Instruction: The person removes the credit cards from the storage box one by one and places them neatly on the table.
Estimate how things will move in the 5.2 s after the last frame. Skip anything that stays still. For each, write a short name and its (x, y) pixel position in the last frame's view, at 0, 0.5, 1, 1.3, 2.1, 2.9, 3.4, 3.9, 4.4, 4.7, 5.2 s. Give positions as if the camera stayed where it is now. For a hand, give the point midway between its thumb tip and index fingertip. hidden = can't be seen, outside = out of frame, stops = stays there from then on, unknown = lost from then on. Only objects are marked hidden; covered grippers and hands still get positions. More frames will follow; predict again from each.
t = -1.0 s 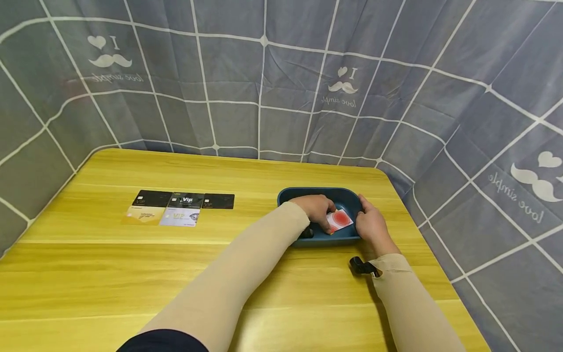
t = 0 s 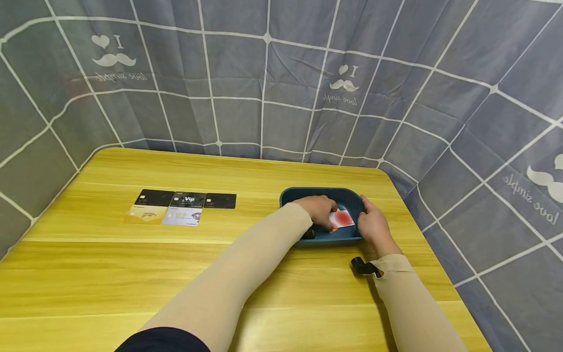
red and white card: (340, 219) (340, 220) (341, 220) (342, 221) (342, 219) (324, 196) (264, 195) (226, 214) (217, 220) stops
left hand: (332, 222) (332, 221) (333, 219) (333, 219) (334, 216) (310, 193) (251, 193) (215, 213) (207, 220) stops

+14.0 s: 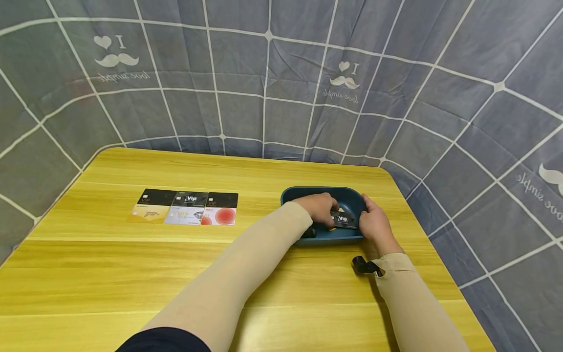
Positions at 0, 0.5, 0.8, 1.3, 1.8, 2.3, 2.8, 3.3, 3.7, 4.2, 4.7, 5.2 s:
black VIP card: (342, 220) (343, 220) (344, 219) (344, 218) (342, 207) (309, 189) (245, 195) (175, 218) (138, 230) (137, 238) stops
left hand: (333, 218) (334, 218) (335, 217) (336, 216) (333, 204) (297, 185) (232, 194) (159, 216) (123, 231) (122, 239) stops

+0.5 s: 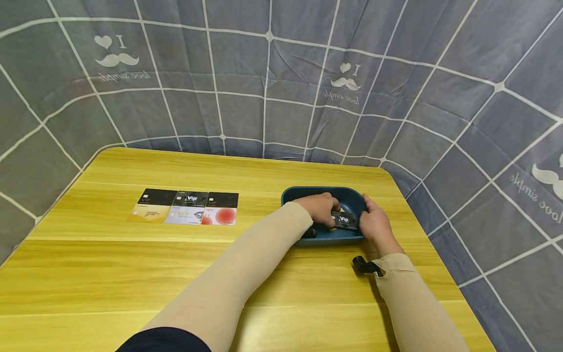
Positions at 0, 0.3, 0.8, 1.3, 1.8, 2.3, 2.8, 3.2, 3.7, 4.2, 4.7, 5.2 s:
black VIP card: (343, 220) (344, 219) (344, 218) (342, 208) (310, 189) (245, 195) (175, 218) (139, 230) stops
left hand: (334, 218) (335, 217) (336, 216) (333, 205) (298, 185) (233, 194) (159, 216) (124, 231) (122, 239) stops

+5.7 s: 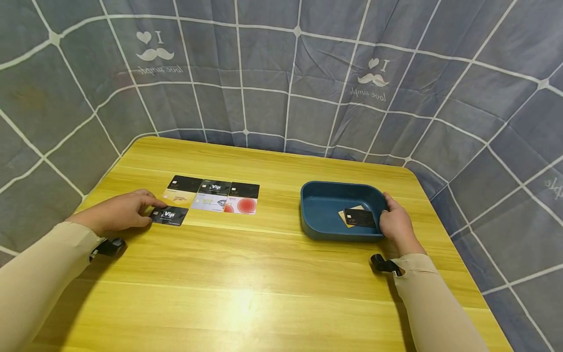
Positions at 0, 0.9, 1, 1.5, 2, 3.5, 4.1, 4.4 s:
left hand: (156, 215) (166, 203) (173, 196) (256, 176) (333, 169) (356, 193) (347, 205) (345, 209)
right hand: (386, 201) (385, 200) (384, 200) (384, 199) (384, 200) (374, 192) stops

